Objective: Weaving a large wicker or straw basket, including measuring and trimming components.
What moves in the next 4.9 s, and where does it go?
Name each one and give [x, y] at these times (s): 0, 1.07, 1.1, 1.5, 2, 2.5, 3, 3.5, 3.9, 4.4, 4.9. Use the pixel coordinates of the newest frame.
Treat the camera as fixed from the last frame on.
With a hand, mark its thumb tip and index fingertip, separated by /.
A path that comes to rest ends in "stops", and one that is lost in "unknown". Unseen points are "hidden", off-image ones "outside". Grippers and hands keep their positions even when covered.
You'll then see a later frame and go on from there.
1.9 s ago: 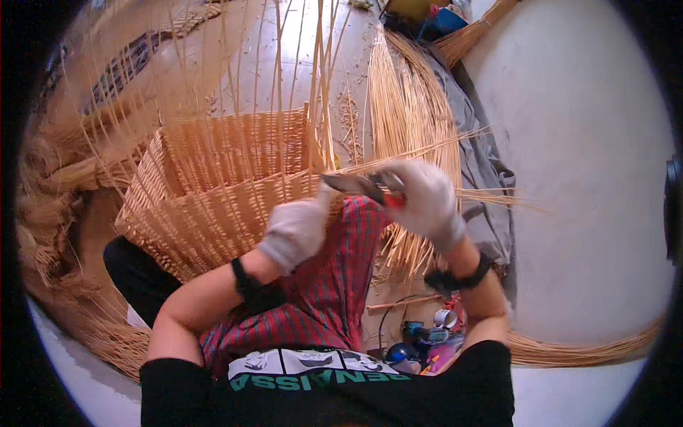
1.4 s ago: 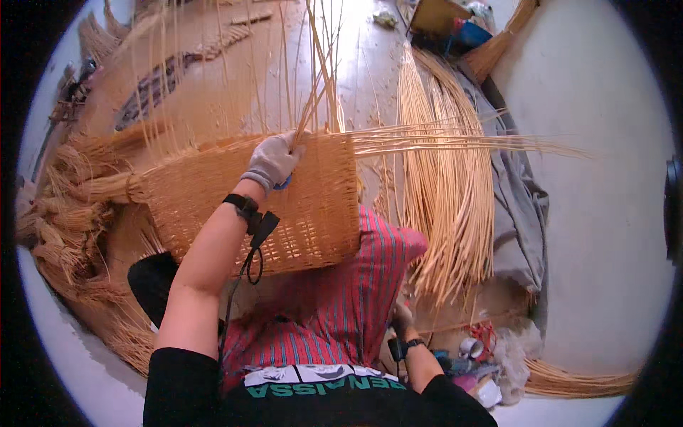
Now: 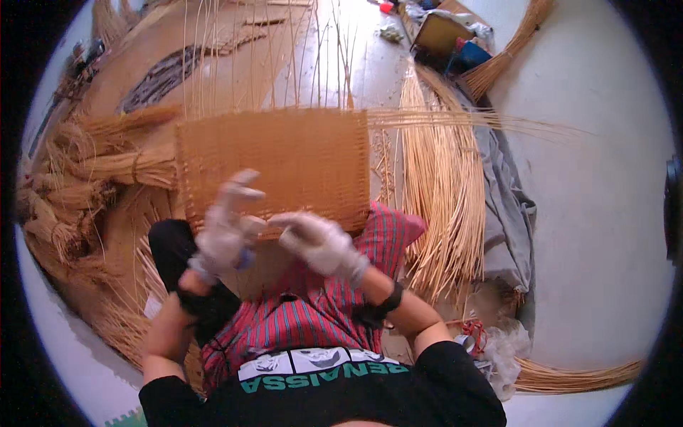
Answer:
woven wicker basket: [273, 173] [273, 164] [274, 163] [274, 159] [276, 158] [273, 159] [272, 164] [270, 162] [276, 178] [267, 172] [266, 170]
blue tape measure: [245, 257] [341, 217] [342, 225] [344, 243] [347, 244] [335, 246] [319, 253] [320, 258] [293, 235] [201, 169] [201, 175]
left hand: [259, 223]/[256, 185] [335, 188]/[344, 197] [335, 197]/[343, 206] [337, 217]/[342, 220] [343, 219]/[347, 223] [330, 217]/[339, 228] [317, 224]/[326, 236] [322, 234]/[326, 243] [301, 215]/[309, 223] [207, 160]/[201, 125] [199, 163]/[204, 139]
right hand: [291, 236]/[282, 224] [352, 156]/[364, 151] [351, 153]/[364, 148] [349, 142]/[358, 136] [353, 142]/[362, 140] [355, 150]/[361, 147] [355, 151]/[362, 152] [356, 147]/[361, 149] [365, 171]/[369, 171] [220, 146]/[228, 114] [209, 148]/[226, 134]

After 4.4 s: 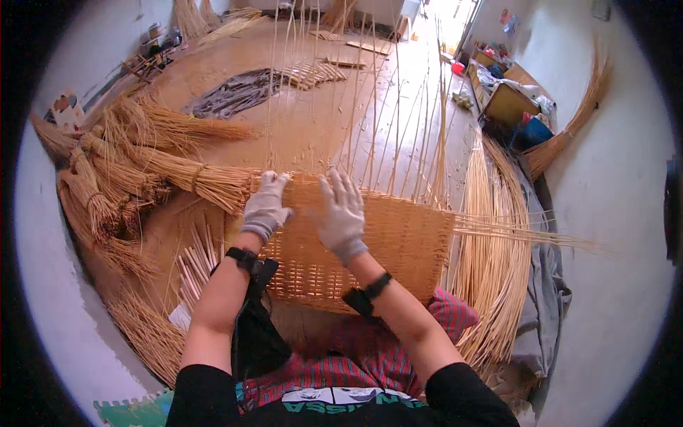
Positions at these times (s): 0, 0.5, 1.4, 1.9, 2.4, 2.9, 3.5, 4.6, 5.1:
blue tape measure: [280, 219] [279, 226] [297, 270] [311, 300] [287, 287] [231, 213] [233, 198] [432, 297] [351, 315]
left hand: [287, 212]/[288, 175] [279, 213]/[288, 189] [339, 215]/[351, 197] [324, 275]/[323, 259] [301, 277]/[299, 281] [247, 202]/[240, 209] [229, 190]/[221, 198] [255, 248]/[247, 235] [282, 275]/[269, 261]
right hand: [309, 207]/[325, 177] [294, 202]/[314, 192] [351, 210]/[360, 199] [322, 294]/[326, 268] [351, 291]/[356, 281] [466, 243]/[472, 242] [463, 240]/[470, 240] [429, 281]/[426, 283] [346, 298]/[344, 301]

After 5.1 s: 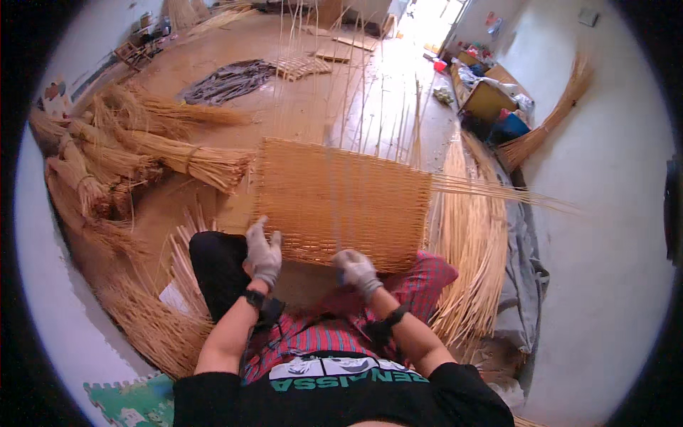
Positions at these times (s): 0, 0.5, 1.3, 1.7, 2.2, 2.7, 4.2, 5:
woven wicker basket: [341, 205] [330, 195] stops
blue tape measure: [341, 273] [300, 273] [297, 258] [298, 260] [292, 279] [302, 278] [316, 278] [318, 276]
left hand: [277, 233]/[264, 219] [297, 234]/[304, 240] [297, 226]/[305, 236] [300, 225]/[307, 235] [291, 251]/[299, 256] [301, 254]/[308, 256] [319, 259]/[326, 263] [318, 258]/[326, 258]
right hand: [336, 256]/[334, 260] [326, 220]/[326, 221] [310, 123]/[305, 129] [305, 128]/[304, 131] [310, 120]/[309, 123] [312, 122]/[311, 124] [322, 129]/[328, 127] [327, 128]/[333, 126]

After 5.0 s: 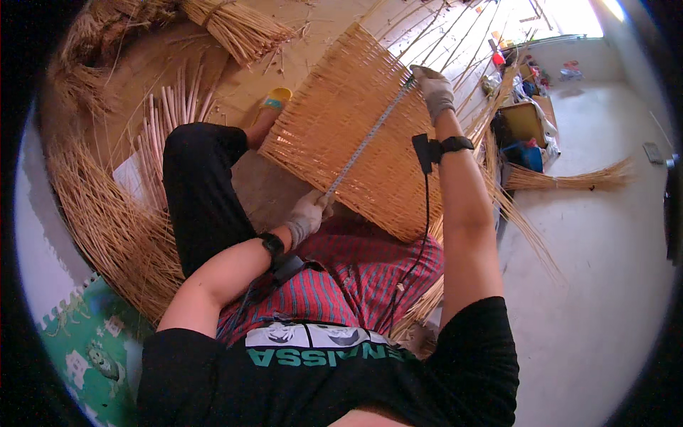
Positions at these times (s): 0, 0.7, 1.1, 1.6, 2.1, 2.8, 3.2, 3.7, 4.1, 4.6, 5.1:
blue tape measure: [318, 220] [318, 228] [320, 224] [327, 229] [327, 230] [341, 237] [343, 240] [341, 239] [349, 243] [355, 245] [357, 247]
left hand: [324, 198]/[332, 201] [330, 201]/[330, 208] [326, 201]/[331, 208] [336, 204]/[340, 211] [336, 205]/[341, 212] [351, 214]/[355, 221] [351, 215]/[357, 222] [349, 215]/[354, 221] [357, 219]/[361, 226] [365, 224]/[370, 231] [370, 225]/[372, 234]
right hand: [411, 68]/[414, 69] [415, 76]/[419, 72] [414, 79]/[418, 81] [419, 84]/[429, 83] [420, 82]/[422, 76] [435, 97]/[438, 98] [437, 98]/[438, 98] [431, 96]/[433, 94] [437, 103]/[441, 103] [448, 114]/[448, 114] [452, 117]/[455, 118]

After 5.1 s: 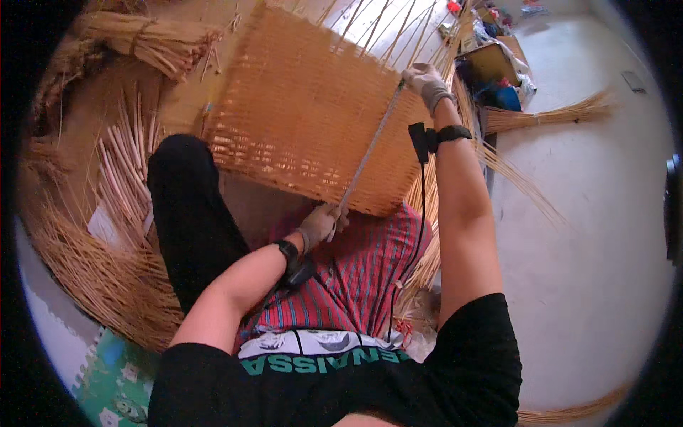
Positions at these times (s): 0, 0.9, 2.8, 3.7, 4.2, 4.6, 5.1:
woven wicker basket: [318, 113] [318, 113] [401, 138] [324, 118] [350, 117] [355, 123] [362, 124]
blue tape measure: [332, 232] [313, 217] hidden hidden hidden hidden hidden
left hand: [340, 206]/[345, 213] [319, 216]/[316, 218] [457, 96]/[450, 66] [261, 122]/[256, 94] [422, 140]/[436, 103] [430, 148]/[440, 108] [416, 160]/[443, 139]
right hand: [402, 69]/[407, 69] [330, 197]/[320, 200] [366, 212]/[377, 202] [346, 300]/[338, 283] [427, 137]/[443, 130] [435, 147]/[437, 145] [466, 175]/[464, 157]

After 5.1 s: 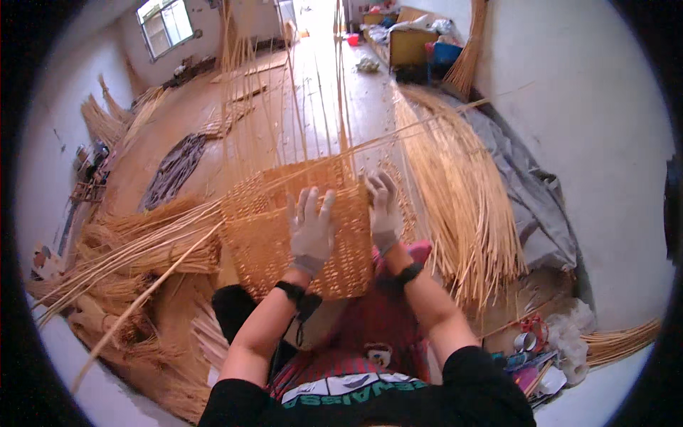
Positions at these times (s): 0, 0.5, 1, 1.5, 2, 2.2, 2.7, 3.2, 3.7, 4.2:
long wicker strand: [147, 290] [147, 290] [147, 290] [147, 290] [141, 341] [175, 358] [171, 384] [200, 380] [291, 214] [327, 226]
left hand: [335, 223]/[330, 195] [366, 205]/[357, 193] [281, 233]/[265, 217] [229, 277]/[216, 261] [227, 298]/[214, 284] [225, 271]/[216, 256] [230, 282]/[224, 266] [222, 270]/[213, 243] [230, 275]/[216, 268] [248, 258]/[238, 248]
right hand: [388, 189]/[373, 179] [372, 184]/[364, 192] [363, 189]/[372, 187] [370, 216]/[381, 206] [201, 321]/[196, 312] [209, 287]/[210, 282] [215, 303]/[220, 296] [231, 355]/[232, 348] [310, 221]/[301, 229] [312, 231]/[308, 227]

